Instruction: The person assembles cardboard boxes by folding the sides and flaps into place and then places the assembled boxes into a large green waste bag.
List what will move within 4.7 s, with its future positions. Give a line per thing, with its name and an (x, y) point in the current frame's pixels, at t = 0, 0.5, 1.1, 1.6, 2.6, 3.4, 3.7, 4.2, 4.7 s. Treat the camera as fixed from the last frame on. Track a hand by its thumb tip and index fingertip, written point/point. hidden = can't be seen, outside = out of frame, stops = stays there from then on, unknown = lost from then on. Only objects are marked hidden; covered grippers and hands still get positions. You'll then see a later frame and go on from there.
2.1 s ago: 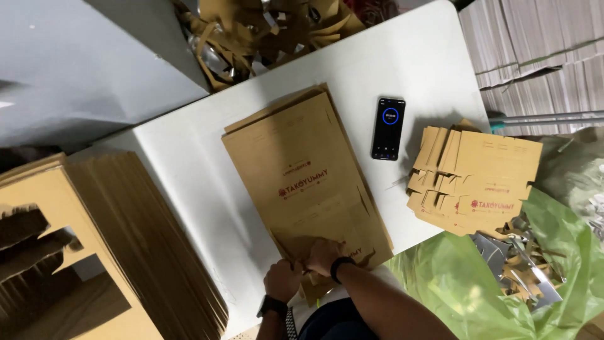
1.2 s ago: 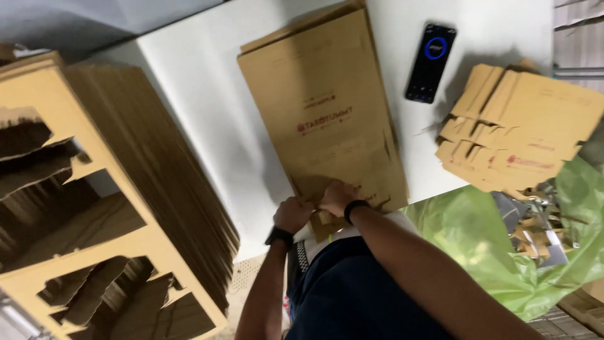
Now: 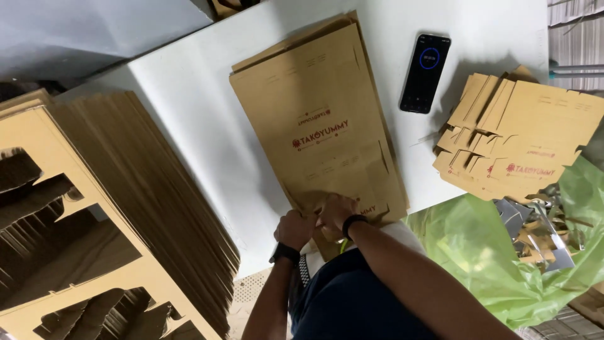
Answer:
left hand: (312, 214)/(305, 229) (318, 220)/(302, 211) (321, 204)/(315, 211) (301, 217)/(305, 208) (381, 178)/(336, 152) (384, 195)/(356, 159) (381, 207)/(366, 163) (368, 206)/(364, 165) (382, 197)/(349, 158)
right hand: (322, 225)/(327, 225) (318, 215)/(325, 224) (335, 202)/(335, 197) (349, 206)/(351, 207) (382, 200)/(393, 201) (392, 203)/(393, 203) (383, 203)/(383, 198) (382, 193)/(383, 198) (380, 187)/(392, 195)

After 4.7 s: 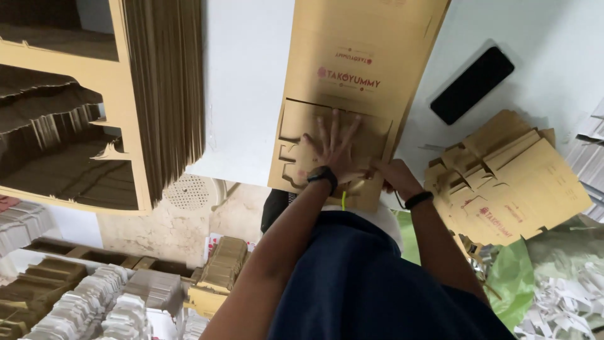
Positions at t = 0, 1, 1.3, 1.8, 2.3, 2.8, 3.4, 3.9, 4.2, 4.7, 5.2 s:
bunch of die-cut brown cardboard sheets: (346, 92) (350, 89) (349, 90) (352, 91) (353, 93) (352, 100) (376, 109) (380, 116) (377, 112) (371, 111) (361, 116)
bunch of printed brown box blanks: hidden hidden hidden hidden hidden (331, 154) (319, 146) (321, 156) (322, 164) (500, 234) (520, 191)
left hand: (364, 173)/(360, 117) (359, 163)/(358, 116) (362, 163)/(356, 117) (363, 167)/(358, 118) (349, 195)/(349, 162) (359, 152)/(365, 144) (373, 145)/(373, 142) (385, 153)/(380, 138) (370, 151)/(374, 134) (330, 179)/(335, 181) (325, 198)/(329, 197)
right hand: (369, 162)/(373, 177) (353, 153)/(365, 171) (365, 155)/(366, 170) (379, 146)/(369, 153) (389, 149)/(374, 158) (350, 145)/(355, 144) (339, 141)/(349, 124) (333, 160)/(350, 124) (332, 161)/(341, 156) (565, 258)/(578, 234) (592, 198)/outside

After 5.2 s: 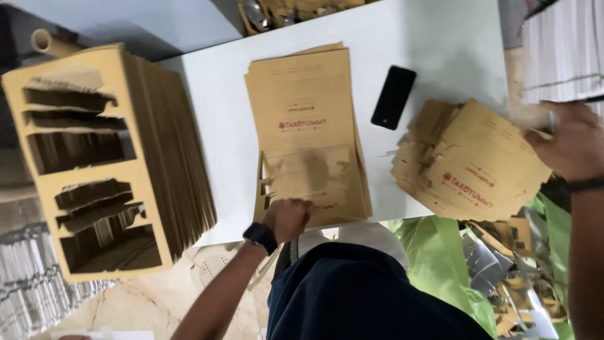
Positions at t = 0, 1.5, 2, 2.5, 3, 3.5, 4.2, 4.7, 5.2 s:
bunch of die-cut brown cardboard sheets: (305, 144) (264, 164) (305, 150) (303, 150) (302, 151) (298, 150) (298, 146) (299, 149) (298, 153)
left hand: (303, 216)/(308, 216) (151, 103)/(163, 118) (267, 76)/(276, 80) (272, 208)/(271, 206) (277, 205)/(272, 199) (272, 204)/(268, 202) (266, 205)/(263, 208) (268, 216)/(265, 222) (266, 232)/(277, 229)
right hand: (526, 132)/(544, 103) (335, 183)/(334, 169) (327, 166)/(345, 165) (319, 168)/(335, 166) (318, 169)/(337, 169) (273, 216)/(286, 225) (276, 212)/(278, 221) (293, 220)/(296, 219) (293, 217)/(310, 223)

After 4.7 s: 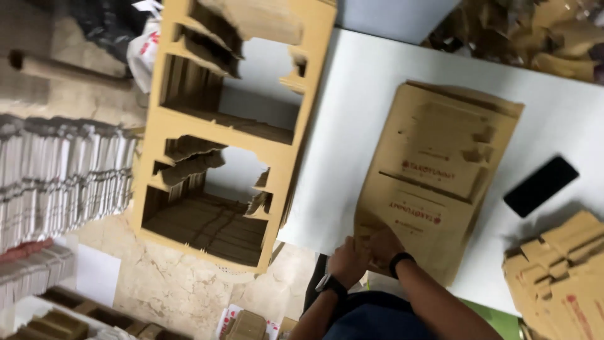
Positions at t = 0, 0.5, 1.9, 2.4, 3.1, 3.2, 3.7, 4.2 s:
left hand: (367, 249)/(354, 250) (346, 257)/(361, 260) (399, 268)/(392, 274) (410, 277)/(405, 281) (425, 263)/(439, 237) (436, 274)/(465, 239) (429, 274)/(457, 231) (377, 208)/(366, 184)
right hand: (373, 254)/(377, 255) (379, 254)/(393, 267) (387, 268)/(408, 281) (392, 266)/(414, 278) (442, 274)/(445, 282) (447, 277)/(446, 285) (456, 281)/(461, 283) (444, 283)/(443, 277)

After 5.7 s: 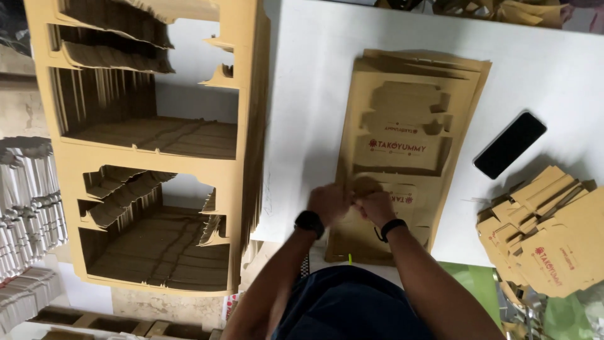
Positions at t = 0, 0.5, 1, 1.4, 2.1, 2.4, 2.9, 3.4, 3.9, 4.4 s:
bunch of die-cut brown cardboard sheets: (394, 173) (407, 179) (391, 175) (391, 180) (394, 177) (391, 180) (374, 162) (394, 171) (394, 178) (398, 176)
left hand: (352, 192)/(340, 204) (366, 196)/(349, 202) (337, 206)/(333, 184) (336, 210)/(332, 204) (341, 222)/(333, 217) (352, 229)/(336, 212) (349, 236)/(343, 232) (341, 213)/(340, 218) (366, 232)/(362, 234) (349, 223)/(335, 219)
right hand: (356, 204)/(361, 212) (358, 204)/(361, 211) (359, 203)/(362, 215) (341, 210)/(353, 223) (343, 212)/(347, 217) (347, 213)/(345, 205) (348, 192)/(345, 193) (358, 227)/(352, 201) (363, 231)/(368, 241) (363, 234)/(369, 242)

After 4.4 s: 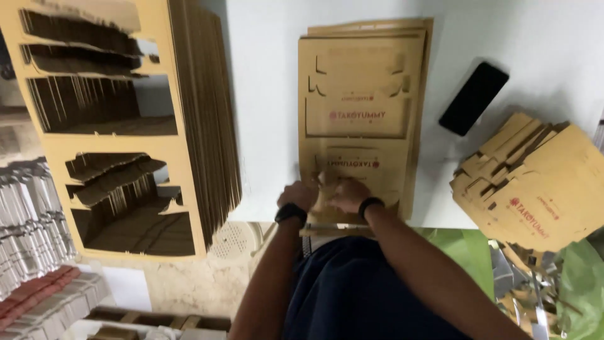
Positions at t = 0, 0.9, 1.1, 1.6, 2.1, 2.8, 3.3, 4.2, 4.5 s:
left hand: (311, 191)/(301, 191) (343, 187)/(325, 165) (310, 178)/(301, 168) (308, 178)/(298, 167) (392, 178)/(339, 143) (384, 170)/(336, 138) (374, 166)/(332, 136) (387, 182)/(339, 141) (387, 176)/(337, 142)
right hand: (330, 203)/(337, 210) (335, 190)/(337, 190) (377, 174)/(377, 175) (390, 171)/(405, 170) (397, 172)/(400, 167) (381, 164)/(390, 168) (387, 160)/(398, 176) (378, 192)/(391, 186) (379, 193)/(390, 194)

